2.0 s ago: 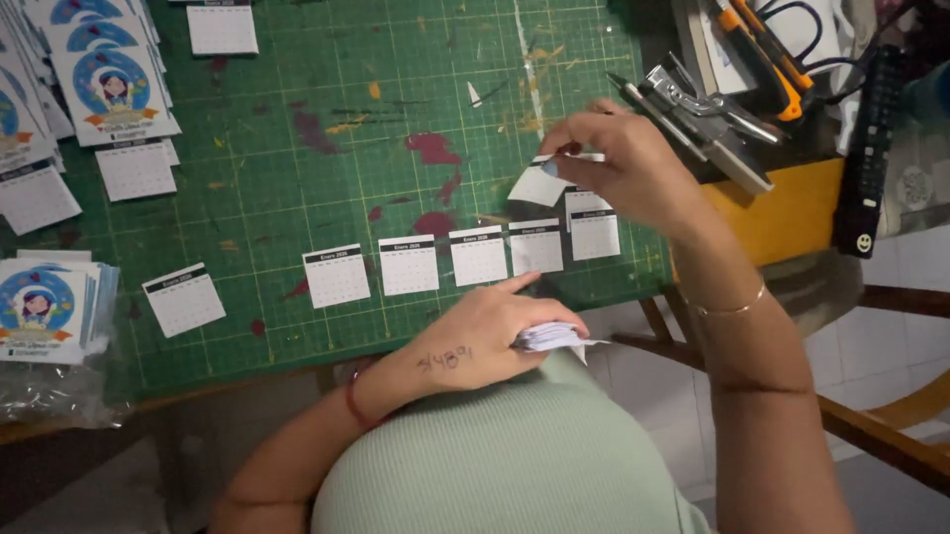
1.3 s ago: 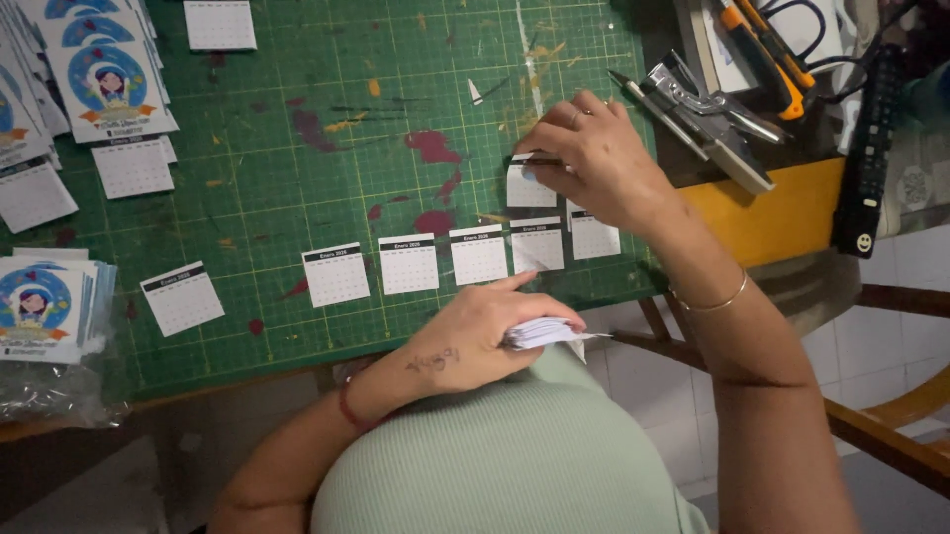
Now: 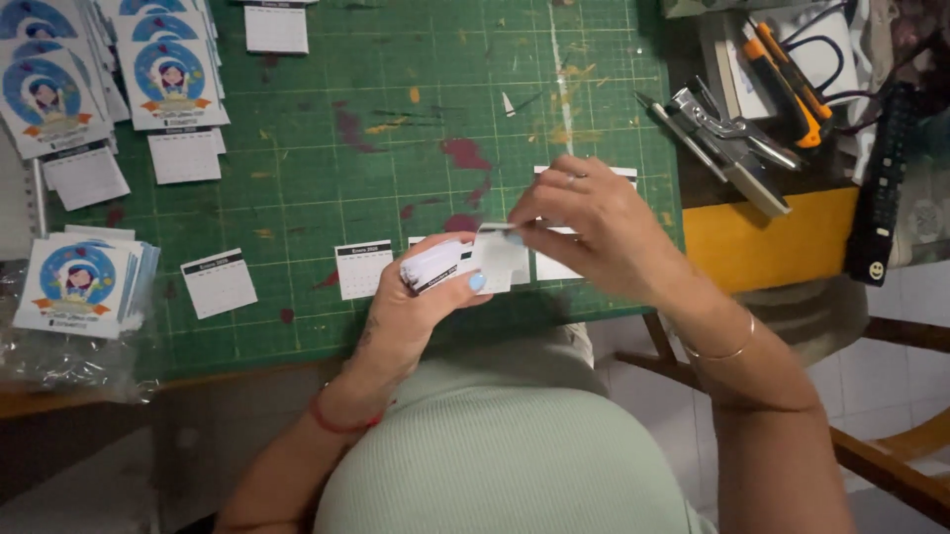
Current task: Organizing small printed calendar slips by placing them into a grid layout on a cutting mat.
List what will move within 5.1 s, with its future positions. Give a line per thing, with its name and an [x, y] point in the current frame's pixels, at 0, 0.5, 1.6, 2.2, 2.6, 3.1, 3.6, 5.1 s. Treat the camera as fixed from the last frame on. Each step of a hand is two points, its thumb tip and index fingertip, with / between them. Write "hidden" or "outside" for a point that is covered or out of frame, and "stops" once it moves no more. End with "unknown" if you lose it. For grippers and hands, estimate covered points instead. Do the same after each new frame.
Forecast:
stack of calendar slips: [435, 267] [376, 301] [335, 295] [269, 303] [294, 296] [275, 296] [193, 304] [274, 300]
Mayo calendar slip: [502, 255] [500, 201] hidden [472, 210] stops
Mayo calendar slip: hidden hidden [381, 281] [430, 200] [417, 204] [405, 209] [390, 216] [390, 216]
Mayo calendar slip: hidden hidden hidden hidden hidden [308, 280] [350, 200] [344, 200]
Mayo calendar slip: hidden hidden hidden hidden hidden hidden [242, 277] [321, 242]
left hand: [481, 281]/[471, 237] [420, 310]/[414, 270] [386, 300]/[376, 263] [316, 306]/[304, 270] [339, 301]/[334, 264] [328, 294]/[315, 255] [233, 303]/[214, 264] [287, 323]/[295, 246]
right hand: [514, 232]/[516, 231] [512, 182]/[505, 177] [395, 253]/[395, 252] [440, 178]/[449, 180] [428, 186]/[426, 163] [322, 244]/[325, 248] [365, 171]/[371, 169] [334, 226]/[334, 220]

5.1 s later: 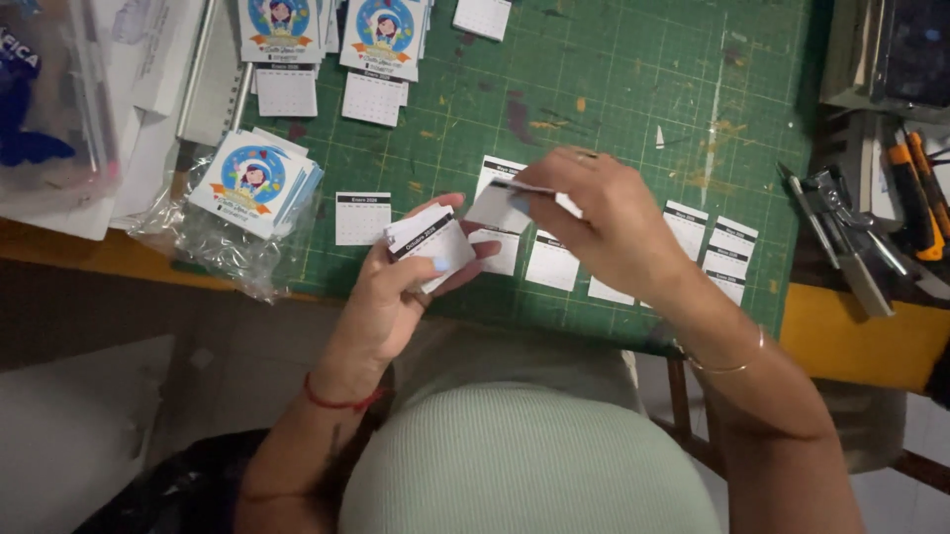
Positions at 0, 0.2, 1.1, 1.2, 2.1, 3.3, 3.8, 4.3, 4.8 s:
stack of calendar slips: [429, 246] [410, 251] [347, 228] [385, 225] [432, 227] [489, 226] [500, 228] [530, 231] [544, 230]
Mayo calendar slip: [502, 206] [508, 195] hidden hidden [379, 213] stops
Octubre calendar slip: hidden hidden hidden hidden hidden [527, 238] [586, 132] stops
left hand: [435, 270]/[460, 204] [428, 268]/[450, 214] [382, 241]/[377, 179] [419, 239]/[412, 179] [439, 230]/[453, 178] [520, 237]/[525, 204] [507, 242]/[528, 191] [548, 246]/[558, 207] [579, 254]/[575, 206]
right hand: [524, 195]/[522, 189] [532, 188]/[526, 186] [417, 151]/[396, 137] [430, 192]/[401, 177] [532, 93]/[531, 96] [525, 206]/[536, 203] [614, 115]/[610, 118] [618, 102]/[629, 119] [592, 219]/[604, 209]

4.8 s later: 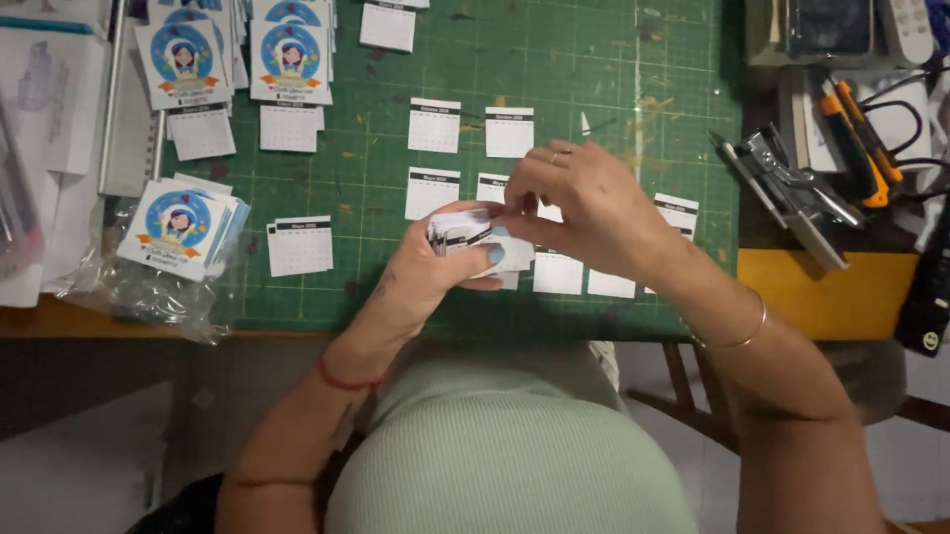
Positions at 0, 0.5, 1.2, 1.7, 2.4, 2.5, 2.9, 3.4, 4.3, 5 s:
stack of calendar slips: [466, 236] [404, 234] [298, 257] [387, 324] [391, 322] [390, 322] [395, 322] [396, 323] [426, 293] [472, 338]
Febrero calendar slip: [509, 249] [560, 194] [426, 287] [448, 200] [446, 203] [444, 209] [437, 232] [419, 228] [427, 226] [427, 226]
Febrero calendar slip: hidden hidden hidden hidden hidden hidden hidden hidden [470, 301] [522, 212]
left hand: [501, 256]/[496, 207] [437, 253]/[428, 197] [339, 267]/[326, 225] [383, 339]/[420, 312] [389, 336]/[425, 306] [389, 337]/[425, 305] [390, 337]/[426, 304] [393, 336]/[424, 307] [457, 310]/[471, 264] [462, 344]/[497, 318]
right hand: [504, 220]/[513, 208] [589, 180]/[585, 183] [438, 267]/[448, 276] [486, 196]/[474, 184] [482, 194]/[472, 191] [477, 202]/[467, 199] [469, 219]/[455, 222] [445, 218]/[439, 219] [486, 289]/[479, 286] [554, 204]/[534, 193]

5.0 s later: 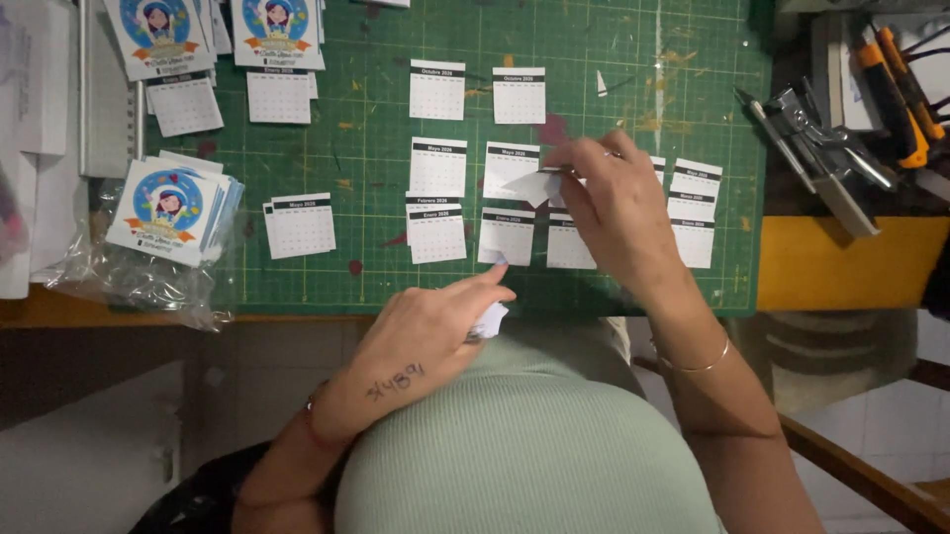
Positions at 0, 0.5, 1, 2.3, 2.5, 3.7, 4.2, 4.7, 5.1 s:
stack of calendar slips: [487, 322] [488, 321] [489, 322] [546, 309] [554, 313] [557, 316] [555, 316] [568, 290] [599, 271]
Febrero calendar slip: [536, 185] [507, 205] [495, 198] [507, 199] stops
Febrero calendar slip: hidden hidden hidden [582, 317] [588, 325] [593, 208] [572, 212] stops
Febrero calendar slip: hidden hidden hidden hidden hidden hidden hidden [614, 304] [650, 290]
left hand: [476, 328]/[512, 300] [479, 331]/[508, 300] [479, 328]/[506, 300] [569, 331]/[580, 288] [575, 336]/[593, 298] [554, 330]/[581, 300] [555, 329]/[573, 299] [595, 311]/[612, 284] [638, 296]/[638, 253]
right hand: [569, 176]/[549, 165] [532, 196]/[511, 193] [513, 209]/[490, 177] [609, 311]/[606, 304] [616, 321]/[615, 318] [629, 198]/[613, 182] [588, 207]/[567, 193] [653, 295]/[650, 279] [659, 285]/[662, 278]

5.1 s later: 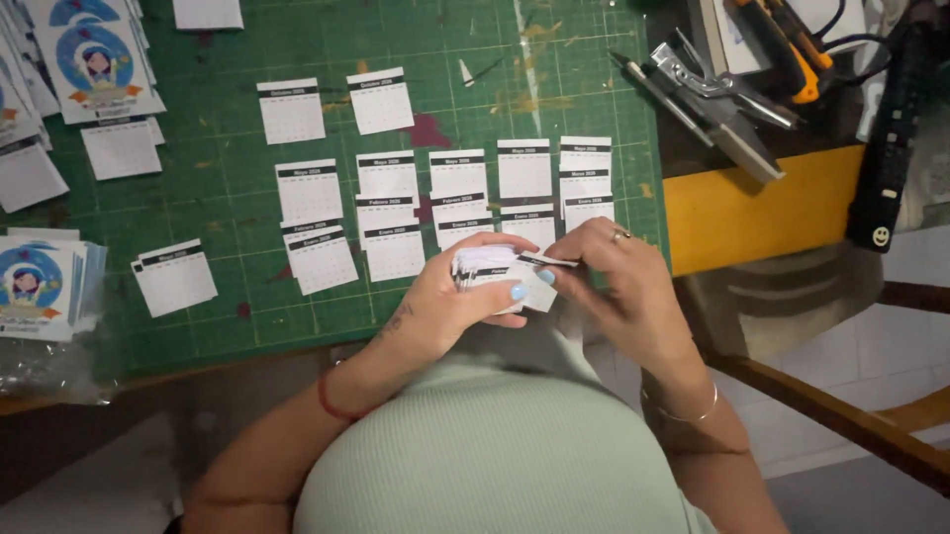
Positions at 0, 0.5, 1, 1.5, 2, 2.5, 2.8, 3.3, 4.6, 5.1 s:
stack of calendar slips: [487, 268] [508, 316] [506, 315] [506, 314] [510, 318] [512, 317] [512, 318] [511, 317] [509, 270] [484, 267]
Febrero calendar slip: [537, 280] [559, 178] [546, 177] [546, 195] [536, 197] [528, 196] [518, 203] stops
left hand: [525, 289]/[527, 242] [503, 332]/[537, 302] [498, 332]/[528, 297] [499, 331]/[527, 298] [502, 330]/[524, 295] [503, 332]/[526, 297] [500, 331]/[525, 299] [501, 329]/[526, 300] [549, 294]/[553, 251] [526, 292]/[529, 246]
right hand: [545, 274]/[547, 266] [595, 165]/[578, 151] [588, 175]/[569, 159] [590, 186]/[576, 178] [566, 175]/[545, 176] [549, 180]/[527, 183] [526, 210]/[516, 193] [535, 207]/[524, 193] [547, 298]/[565, 267] [532, 276]/[538, 268]

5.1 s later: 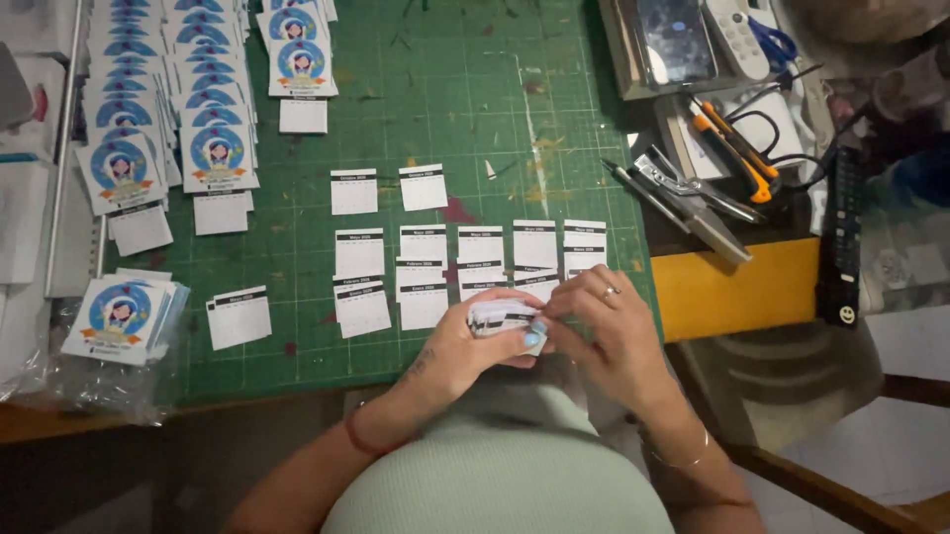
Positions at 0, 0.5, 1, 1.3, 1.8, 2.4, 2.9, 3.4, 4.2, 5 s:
stack of calendar slips: [502, 319] [501, 316] [513, 345] [526, 375] [488, 385] [488, 375] [497, 376] [499, 377] [507, 381] [592, 398]
white calendar slip with black header: [534, 332] [553, 318] [571, 299] [583, 289] [551, 338] [553, 349] [549, 354] [592, 324] [587, 321] [634, 282]
left hand: [537, 339]/[539, 304] [539, 335]/[536, 299] [535, 356]/[548, 331] [525, 378]/[540, 348] [475, 398]/[503, 360] [472, 387]/[502, 353] [478, 386]/[508, 358] [487, 390]/[510, 361] [494, 392]/[512, 365] [576, 375]/[606, 383]
right hand: [543, 323]/[547, 317] [572, 319]/[570, 309] [590, 291]/[576, 262] [613, 292]/[597, 264] [563, 350]/[566, 345] [572, 341]/[571, 349] [577, 347]/[574, 353] [621, 324]/[616, 316] [610, 324]/[608, 304] [654, 291]/[646, 266]

